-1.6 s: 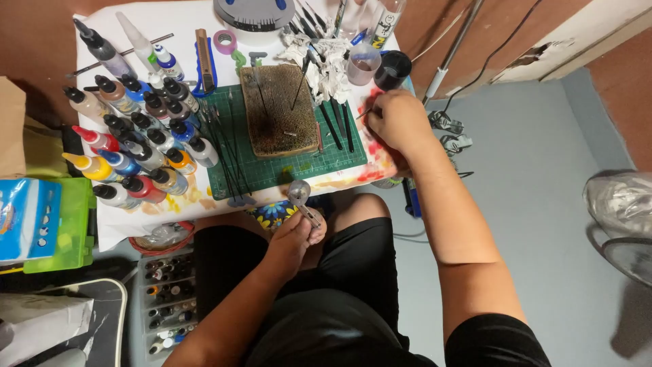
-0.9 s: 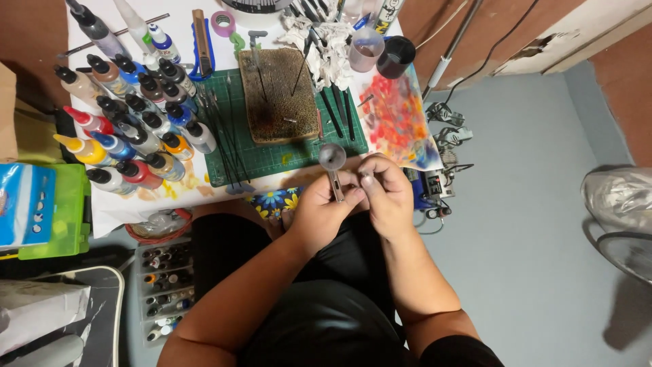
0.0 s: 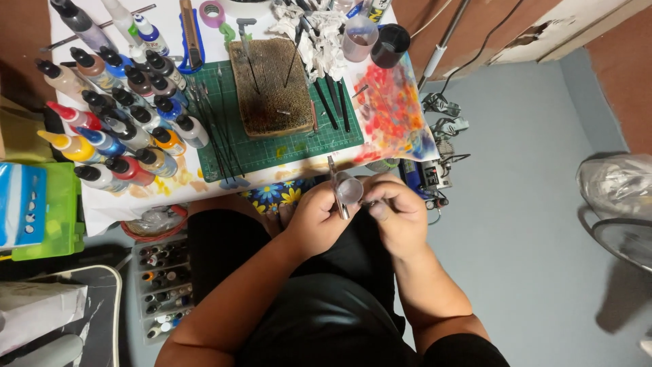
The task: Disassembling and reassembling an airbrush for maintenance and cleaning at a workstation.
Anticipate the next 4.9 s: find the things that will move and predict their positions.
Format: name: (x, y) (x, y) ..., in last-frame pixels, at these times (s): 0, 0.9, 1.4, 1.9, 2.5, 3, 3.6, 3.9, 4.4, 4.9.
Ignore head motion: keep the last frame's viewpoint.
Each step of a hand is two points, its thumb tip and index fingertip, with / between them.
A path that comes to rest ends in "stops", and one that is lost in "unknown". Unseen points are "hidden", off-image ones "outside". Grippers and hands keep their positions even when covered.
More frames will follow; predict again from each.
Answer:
silver airbrush with paint cup: (341, 191) (348, 201) (352, 203) (353, 203) (355, 201) (357, 199) (359, 198) (360, 199) (363, 197) (367, 199)
left hand: (365, 191)/(357, 201) (358, 200)/(351, 214) (358, 205)/(354, 216) (358, 206)/(351, 212) (365, 206)/(360, 212) (366, 208)/(362, 213) (370, 213)/(364, 213) (372, 214)/(367, 213) (372, 208)/(365, 209) (362, 203)/(367, 211)
right hand: (373, 207)/(368, 200) (366, 218)/(366, 211) (364, 223)/(364, 216) (361, 220)/(359, 215) (367, 216)/(362, 209) (367, 217)/(364, 210) (370, 214)/(366, 208) (370, 214)/(367, 208) (373, 213)/(369, 206) (379, 215)/(374, 207)

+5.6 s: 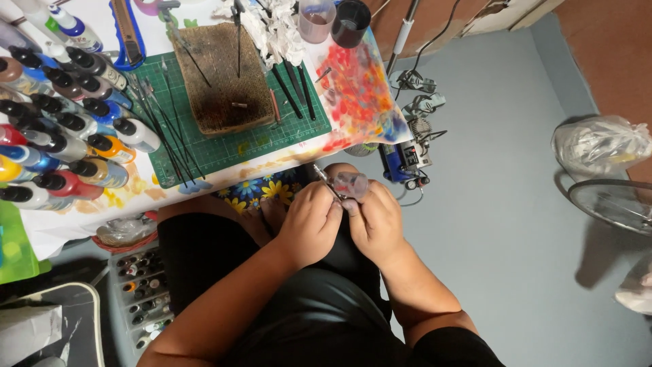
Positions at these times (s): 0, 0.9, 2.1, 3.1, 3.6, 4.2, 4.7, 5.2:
silver airbrush with paint cup: (337, 186) (342, 196) (342, 195) (346, 206) (338, 201) (336, 209) stops
left hand: (334, 198)/(335, 208) (339, 201)/(338, 212) (340, 204)/(342, 207) (347, 202)/(351, 217) (337, 201)/(348, 213) (346, 206)/(357, 209) (354, 202)/(361, 209) (356, 204)/(358, 213)
right hand: (349, 198)/(346, 194) (347, 206)/(345, 204) (353, 208)/(349, 202) (360, 223)/(358, 214) (356, 220)/(354, 213) (357, 216)/(354, 211) (366, 212)/(361, 207) (361, 208)/(357, 204)

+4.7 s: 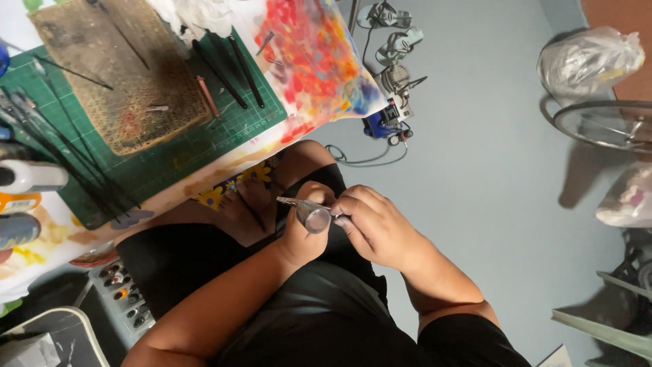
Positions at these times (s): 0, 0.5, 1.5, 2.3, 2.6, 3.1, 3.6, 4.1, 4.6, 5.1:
silver airbrush with paint cup: (312, 214) (309, 209) (324, 202) (329, 204) (332, 205) (330, 204) (327, 216) (340, 220) (348, 221) (356, 219)
left hand: (327, 196)/(336, 203) (331, 197)/(334, 207) (335, 198)/(337, 206) (336, 204)/(340, 210) (337, 206)/(340, 211) (338, 206)/(340, 212) (339, 210)/(340, 218) (355, 217)/(351, 221) (361, 216)/(353, 226) (358, 214)/(348, 233)
right hand: (340, 216)/(333, 210) (334, 211)/(329, 205) (338, 205)/(334, 203) (343, 209)/(336, 213) (343, 209)/(337, 214) (345, 212)/(337, 213) (349, 224)/(344, 219) (363, 234)/(358, 225) (369, 234)/(362, 225) (369, 229)/(360, 223)

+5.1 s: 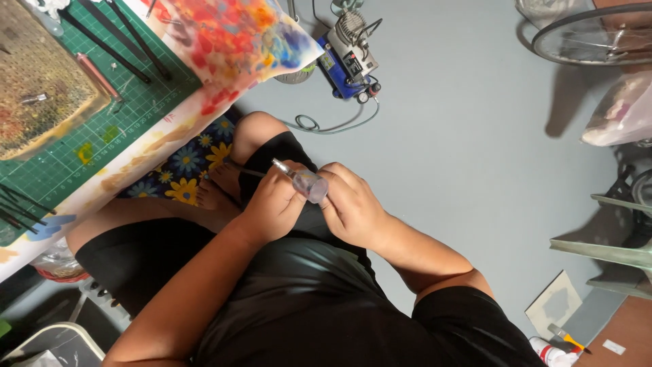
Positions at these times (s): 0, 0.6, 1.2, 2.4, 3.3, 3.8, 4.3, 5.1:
silver airbrush with paint cup: (307, 182) (306, 171) (290, 178) (302, 184) (299, 173) (287, 171) (287, 179) (261, 162)
left hand: (308, 177)/(303, 199) (303, 178)/(302, 191) (301, 175)/(307, 184) (309, 179)/(313, 191) (306, 173)/(312, 186) (294, 171)/(300, 185) (296, 172)/(302, 187) (283, 168)/(292, 169)
right hand: (320, 190)/(312, 185) (315, 176)/(317, 185) (310, 197)/(309, 190) (320, 197)/(313, 189) (308, 185)/(307, 181) (304, 187)/(302, 182) (306, 191)/(303, 186) (278, 173)/(276, 169)

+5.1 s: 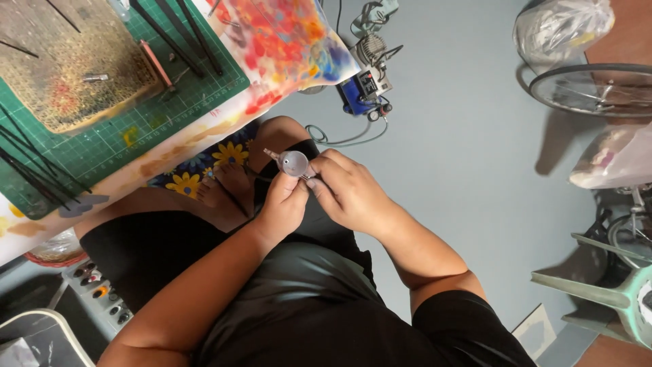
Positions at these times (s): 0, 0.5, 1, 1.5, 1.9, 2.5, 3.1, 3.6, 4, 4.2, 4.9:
silver airbrush with paint cup: (292, 165) (300, 176) (303, 183) (308, 183) (310, 185) (311, 185) (311, 183) (311, 178) (311, 180) stops
left hand: (308, 173)/(317, 175) (312, 172)/(315, 183) (321, 173)/(317, 188) (323, 174)/(316, 192) (323, 176)/(318, 192) (323, 178)/(324, 190) (319, 177)/(322, 187) (317, 178)/(320, 185) (319, 178)/(317, 192) (318, 183)/(319, 194) (315, 184)/(330, 189)
right hand: (312, 178)/(310, 174) (322, 183)/(317, 181) (325, 190)/(320, 187) (329, 190)/(325, 187) (332, 192)/(327, 188) (330, 192)/(324, 186) (329, 188)/(321, 184) (326, 186)/(319, 182) (327, 189)/(318, 184) (326, 189)/(319, 185) (326, 187)/(321, 189)

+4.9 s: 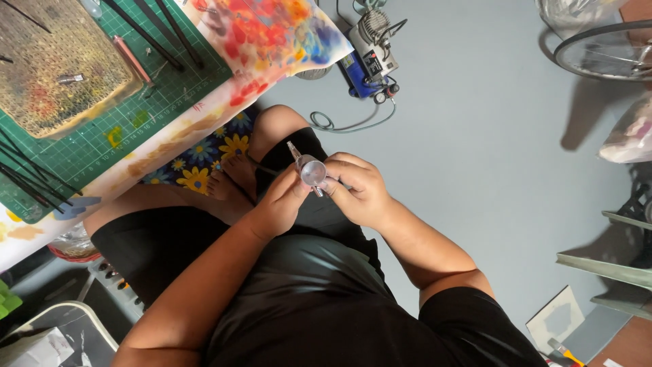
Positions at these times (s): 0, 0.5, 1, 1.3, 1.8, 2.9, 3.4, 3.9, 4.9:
silver airbrush with paint cup: (310, 171) (312, 171) (313, 166) (312, 168) (312, 167) (315, 164) (317, 163) (315, 157) (317, 144)
left hand: (309, 174)/(326, 178) (311, 176)/(331, 174) (310, 172)/(308, 194) (309, 177)/(315, 193) (307, 176)/(314, 191) (314, 169)/(310, 191) (311, 172)/(309, 190) (312, 165)/(307, 187) (314, 149)/(312, 175)
right hand: (318, 177)/(314, 179) (318, 175)/(313, 176) (313, 178)/(312, 177) (311, 178)/(311, 180) (307, 181)/(305, 177) (309, 176)/(310, 175) (305, 177)/(308, 173) (302, 173)/(305, 173) (308, 158)/(310, 157)

